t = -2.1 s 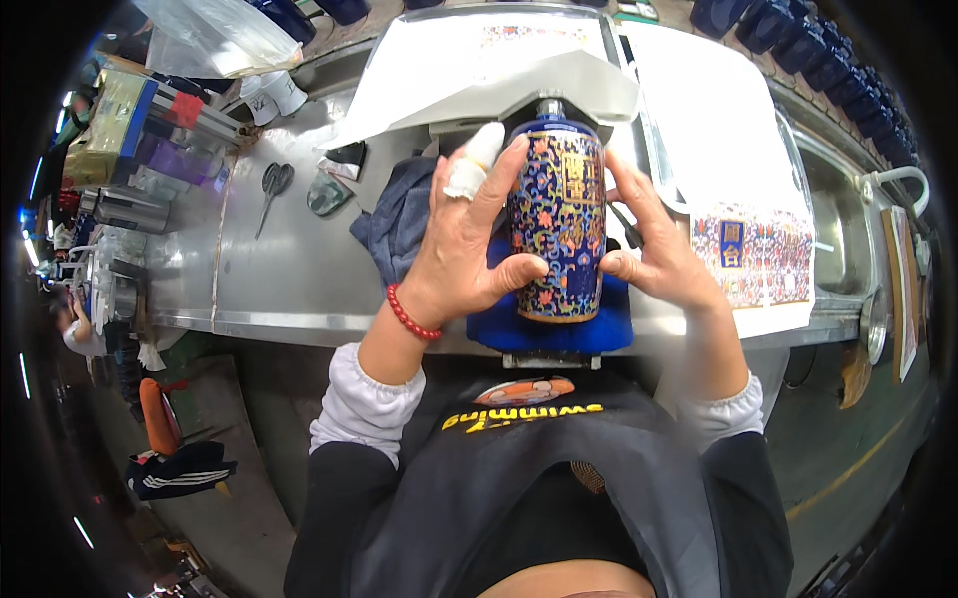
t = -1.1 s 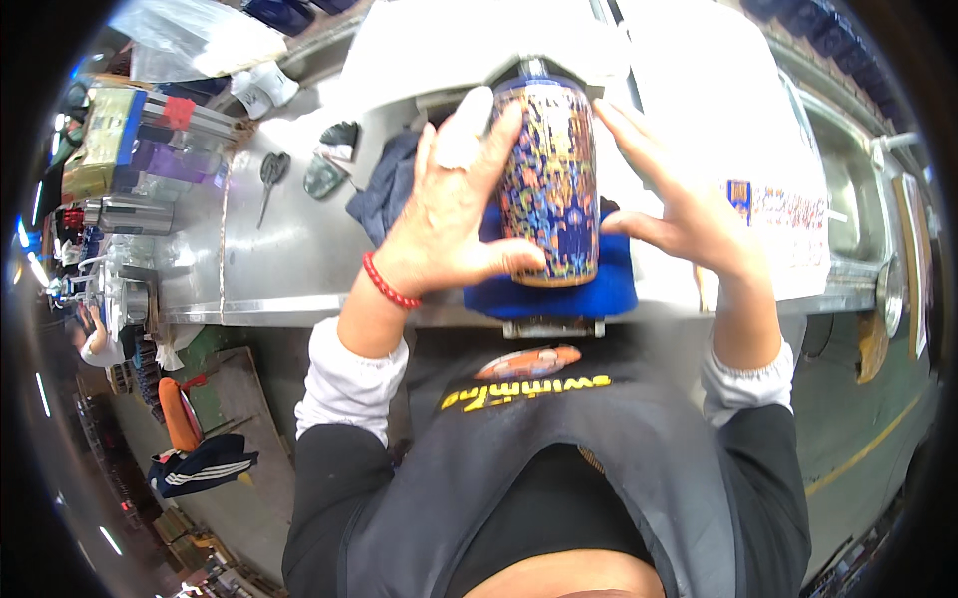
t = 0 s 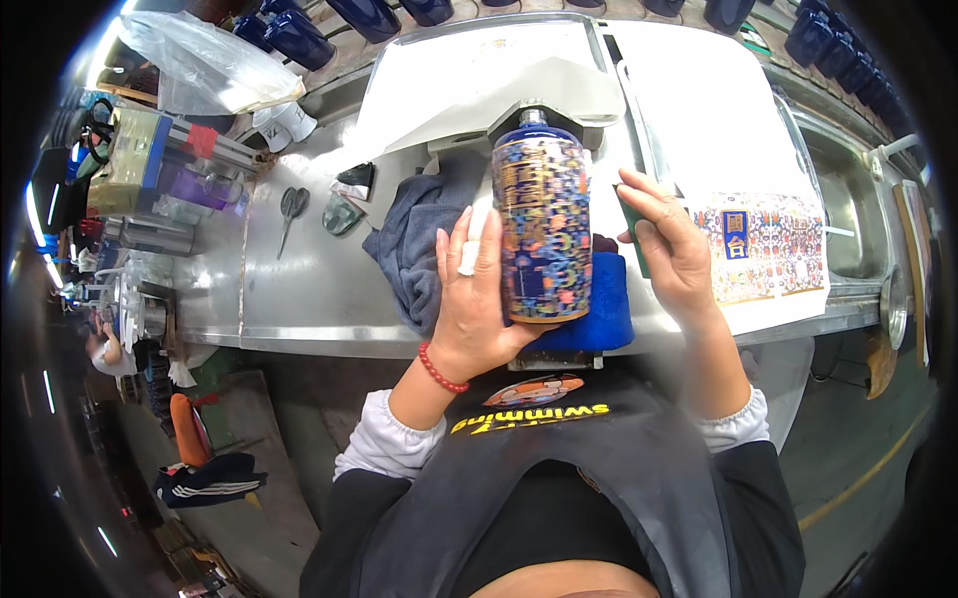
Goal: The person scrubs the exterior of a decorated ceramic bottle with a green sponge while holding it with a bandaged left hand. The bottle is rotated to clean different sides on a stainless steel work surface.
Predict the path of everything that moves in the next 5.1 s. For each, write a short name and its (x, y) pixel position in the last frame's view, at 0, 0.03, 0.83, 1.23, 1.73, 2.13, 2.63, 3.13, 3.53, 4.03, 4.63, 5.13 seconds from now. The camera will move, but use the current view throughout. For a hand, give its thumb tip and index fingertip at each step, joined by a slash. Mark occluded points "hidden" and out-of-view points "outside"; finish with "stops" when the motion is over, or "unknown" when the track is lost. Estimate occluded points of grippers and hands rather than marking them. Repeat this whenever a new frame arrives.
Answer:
green flat scraper: (635, 232) (635, 231) (627, 190) (605, 182) (619, 183) (630, 185) (646, 196) hidden hidden hidden hidden hidden
left hand: (560, 326)/(490, 216) (559, 327)/(490, 216) (514, 160)/(517, 145) (521, 162)/(531, 144) (519, 170)/(532, 164) (506, 193)/(534, 187) (536, 169)/(536, 155) (531, 160)/(526, 131) (556, 228)/(540, 166) (558, 233)/(529, 159) (578, 252)/(543, 153) (583, 241)/(549, 146)
right hand: (644, 216)/(623, 178) (643, 218)/(621, 182) (624, 170)/(605, 136) (602, 163)/(579, 133) (615, 165)/(594, 132) (624, 165)/(604, 131) (649, 173)/(634, 139) (612, 204)/(574, 160) (589, 205)/(561, 153) (599, 198)/(575, 142) (609, 214)/(583, 152) (604, 217)/(581, 152)

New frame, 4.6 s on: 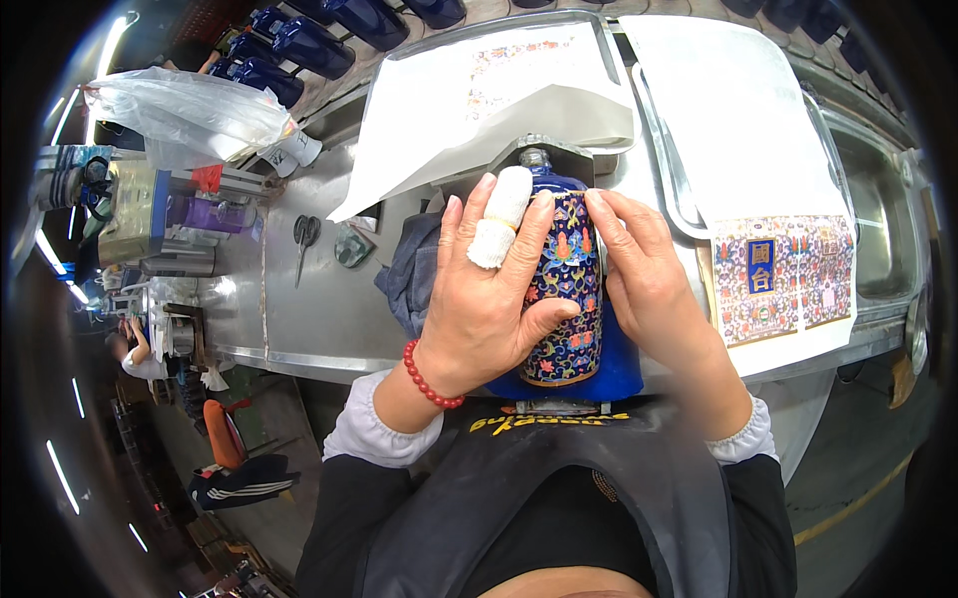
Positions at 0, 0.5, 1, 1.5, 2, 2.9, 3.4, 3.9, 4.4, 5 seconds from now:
green flat scraper: hidden hidden hidden hidden (634, 340) (626, 350) (621, 355) (620, 360) stops
left hand: (582, 315)/(545, 201) (589, 300)/(552, 194) (584, 307)/(542, 192) (563, 363)/(517, 272) (551, 390)/(546, 337) (531, 366)/(557, 363) (537, 381)/(540, 341) (540, 373)/(528, 280) (542, 372)/(523, 268) (559, 319)/(525, 218)
right hand: (621, 257)/(591, 195) (617, 260)/(589, 196) (619, 260)/(591, 194) (614, 299)/(614, 239) (608, 364)/(588, 337) (615, 357)/(604, 323) (601, 371)/(565, 357) (600, 374)/(568, 358) stops

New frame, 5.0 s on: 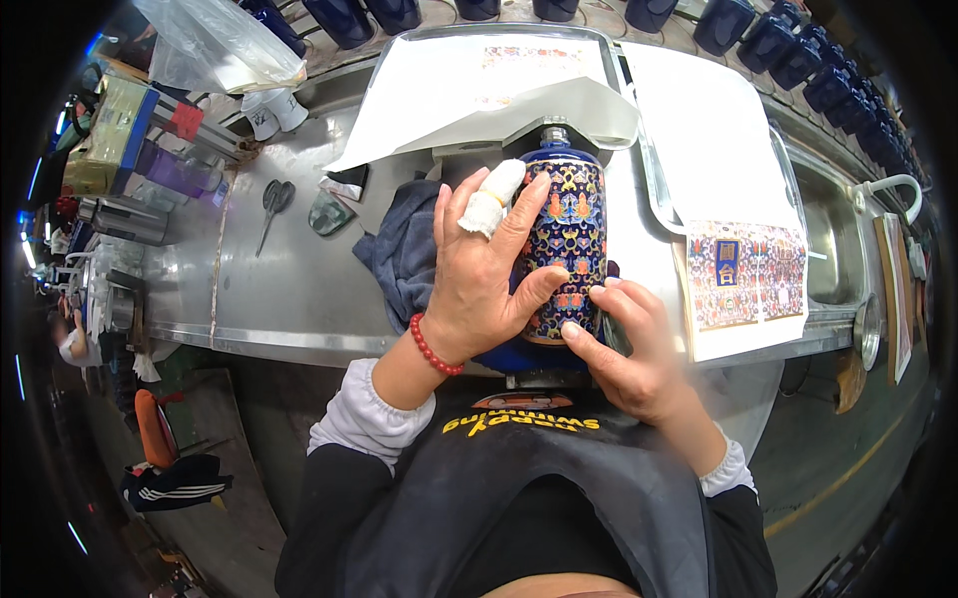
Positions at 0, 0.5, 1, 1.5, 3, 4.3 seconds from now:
green flat scraper: (615, 335) (614, 337) (614, 335) (613, 336) (632, 316) (588, 332)
left hand: (571, 280)/(545, 184) (579, 262)/(547, 167) (582, 261)/(553, 168) (591, 268)/(558, 153) (561, 370)/(564, 322) (535, 358)/(548, 330)
right hand: (588, 352)/(570, 329) (587, 352)/(569, 330) (583, 353)/(569, 330) (586, 352)/(569, 331) (637, 306)/(632, 291) (587, 322)/(598, 301)

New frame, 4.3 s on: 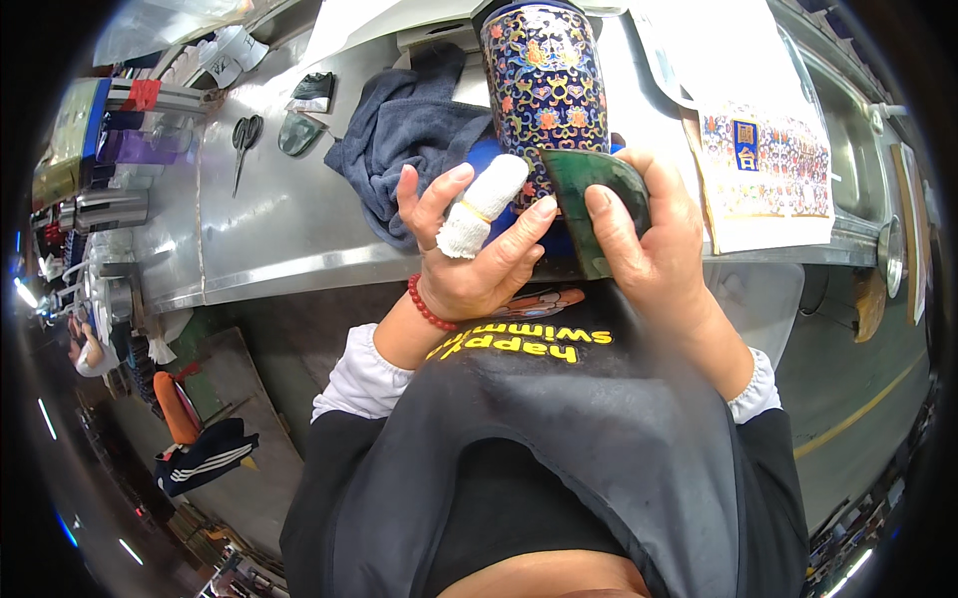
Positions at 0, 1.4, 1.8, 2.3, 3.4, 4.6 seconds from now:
green flat scraper: (596, 206) (641, 217) (639, 218) (648, 219) (601, 191) (627, 175)
left hand: (536, 244)/(547, 209) (532, 231)/(555, 209) (534, 228)/(559, 217) (525, 233)/(557, 227) (577, 215)/(531, 109) (546, 216)/(486, 98)
right hand: (593, 194)/(604, 169) (627, 243)/(586, 203) (623, 246)/(583, 207) (627, 245)/(593, 209) (622, 232)/(608, 205) (612, 223)/(605, 177)

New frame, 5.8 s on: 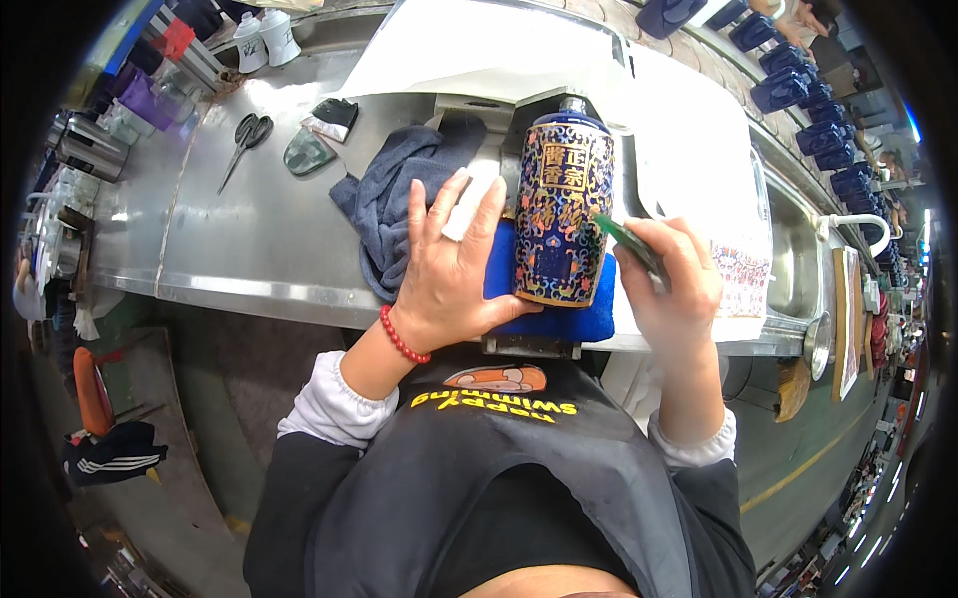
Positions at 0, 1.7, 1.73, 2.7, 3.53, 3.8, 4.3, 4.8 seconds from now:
green flat scraper: (633, 248) (617, 151) (594, 185) (607, 185) (614, 281) (617, 287) (578, 280) (609, 282)
left hand: (536, 306)/(505, 191) (535, 312)/(515, 202) (539, 314)/(521, 206) (540, 323)/(512, 183) (541, 313)/(529, 186) (551, 295)/(524, 176) (545, 306)/(518, 182) (546, 310)/(534, 195)
right hand: (617, 250)/(630, 221) (594, 146)/(585, 121) (593, 150)/(583, 128) (612, 195)/(604, 169) (610, 279)/(608, 259) (620, 276)/(620, 256) (591, 271)/(598, 228) (611, 269)/(616, 230)

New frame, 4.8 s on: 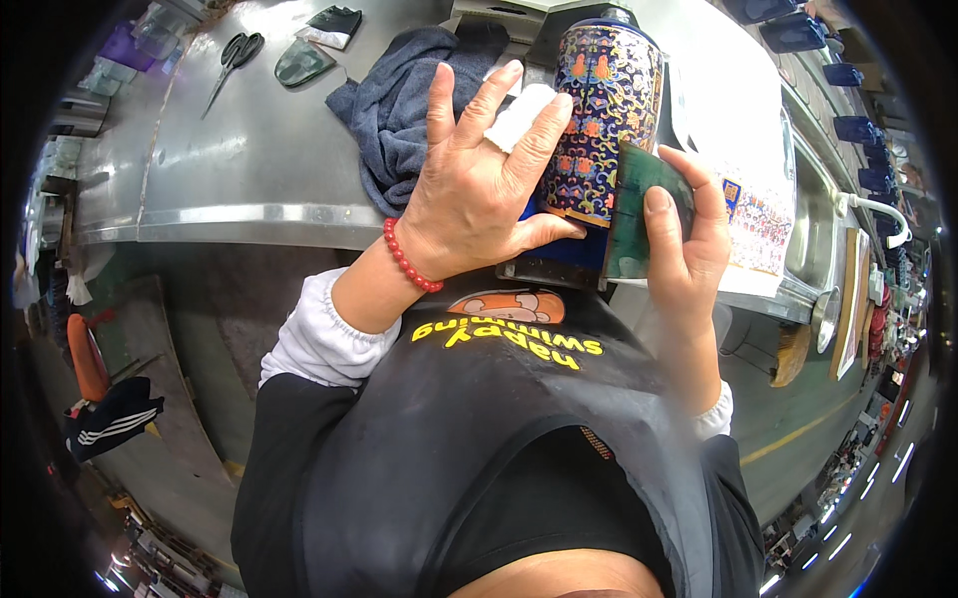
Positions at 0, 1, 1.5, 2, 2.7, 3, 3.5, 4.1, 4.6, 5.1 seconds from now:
green flat scraper: (647, 209) hidden hidden hidden hidden hidden (629, 252) (641, 239) (667, 251) (664, 239)
left hand: (573, 234)/(570, 102) (557, 284)/(552, 192) unknown
right hand: (650, 195)/(658, 154) (635, 246)/(587, 200) (636, 248)/(583, 209) (634, 251)/(583, 214) (633, 249)/(585, 210) (658, 236)/(634, 187) (638, 273)/(637, 244) (642, 255)/(649, 233) (645, 256)/(661, 235) (652, 240)/(670, 213)

